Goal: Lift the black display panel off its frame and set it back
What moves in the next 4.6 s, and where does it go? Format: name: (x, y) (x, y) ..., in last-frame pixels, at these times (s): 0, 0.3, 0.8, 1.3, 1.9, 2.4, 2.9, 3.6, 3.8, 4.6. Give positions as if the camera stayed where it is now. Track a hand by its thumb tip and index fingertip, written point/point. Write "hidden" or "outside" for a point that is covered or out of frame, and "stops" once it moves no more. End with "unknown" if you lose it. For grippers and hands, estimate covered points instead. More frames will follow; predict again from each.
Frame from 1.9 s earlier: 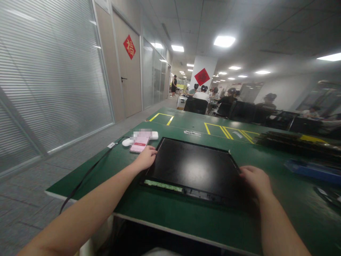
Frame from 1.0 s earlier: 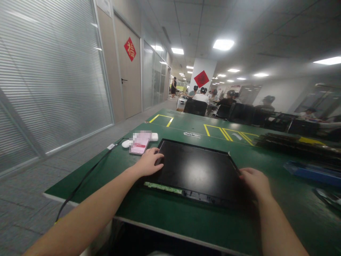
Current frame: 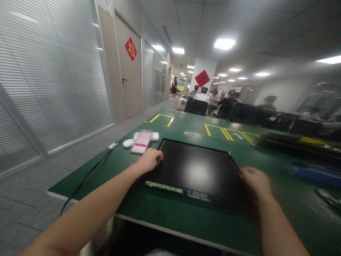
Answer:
black display panel: (194, 168) (194, 168) (194, 168) (194, 168) (194, 168) (194, 168) (196, 164) (197, 162) stops
left hand: (154, 158)/(162, 161) (153, 158)/(160, 161) (154, 157)/(163, 158) (154, 158)/(165, 157) (154, 158)/(162, 154) (154, 160)/(163, 153) (159, 155)/(161, 144) (162, 152)/(159, 144) (163, 152)/(161, 145) (165, 154)/(167, 145)

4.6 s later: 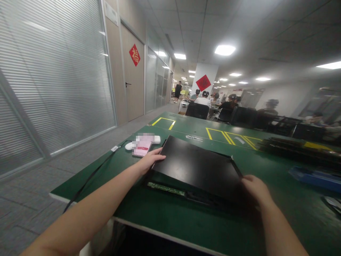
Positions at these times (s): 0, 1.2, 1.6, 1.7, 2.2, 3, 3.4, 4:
black display panel: (199, 166) (206, 159) (226, 157) (239, 155) (266, 170) (264, 172) stops
left hand: (166, 158)/(169, 148) (163, 152)/(167, 144) (166, 155)/(168, 151) (166, 159)/(168, 155) (167, 170)/(170, 163) stops
right hand: (242, 179)/(242, 179) (259, 168)/(246, 166) (272, 174)/(271, 169) (274, 175)/(276, 169) (285, 182)/(303, 185) (266, 184)/(275, 184) (264, 184)/(271, 183) (265, 184)/(271, 182)

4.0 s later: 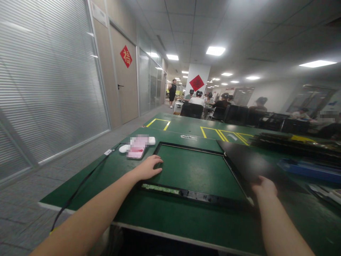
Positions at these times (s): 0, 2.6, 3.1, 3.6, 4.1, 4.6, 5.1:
black display panel: (255, 164) (186, 154) (187, 158) (189, 159) (190, 161) stops
left hand: (162, 170)/(164, 164) (150, 148)/(154, 141) (154, 151)/(156, 145) (158, 154)/(158, 147) (160, 156)/(159, 149) stops
right hand: (256, 177)/(262, 175) (232, 167)/(229, 166) (237, 168)/(236, 165) (239, 169)/(238, 165) (241, 170)/(240, 167) (238, 171)/(237, 168) (238, 171)/(236, 169)

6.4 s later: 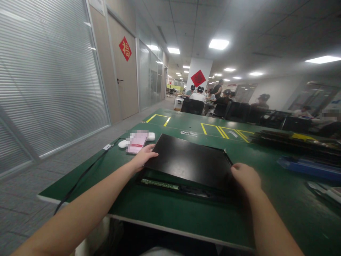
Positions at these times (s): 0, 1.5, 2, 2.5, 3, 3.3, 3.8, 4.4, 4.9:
left hand: (159, 155)/(160, 145) (159, 155)/(157, 147) (160, 156)/(158, 147) (160, 150)/(159, 146) (158, 157)/(157, 154) (158, 158)/(157, 155) (158, 160)/(156, 155) (160, 168)/(162, 155) (158, 179)/(167, 163)

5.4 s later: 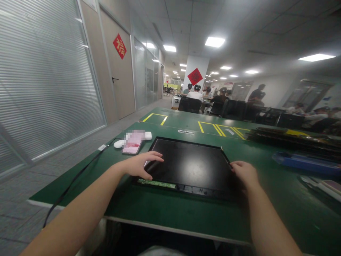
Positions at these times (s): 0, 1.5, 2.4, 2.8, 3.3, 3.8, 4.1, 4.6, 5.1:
left hand: (150, 179)/(164, 162) (152, 158)/(156, 153) (147, 157)/(156, 153) (144, 158)/(156, 155) (145, 158)/(156, 154) (146, 156)/(155, 154) (146, 156)/(155, 150) (151, 150)/(153, 143) (155, 156)/(156, 148)

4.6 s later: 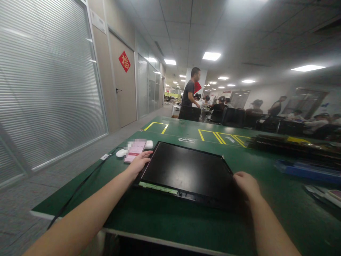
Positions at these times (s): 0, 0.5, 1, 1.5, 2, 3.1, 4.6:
black display panel: (189, 169) (190, 171) (190, 168) (190, 168) (190, 168) (193, 157) (247, 164)
left hand: (152, 159)/(154, 152) (156, 165)/(157, 157) (158, 161)/(159, 152) (158, 162)/(158, 150) (157, 161)/(159, 150) (153, 154)/(155, 141) (160, 173)/(161, 166)
right hand: (234, 176)/(233, 177) (234, 176)/(233, 177) (233, 176)/(233, 177) (234, 179)/(233, 176) (233, 179)/(233, 177) (239, 163)/(231, 161) (265, 171)/(272, 169)

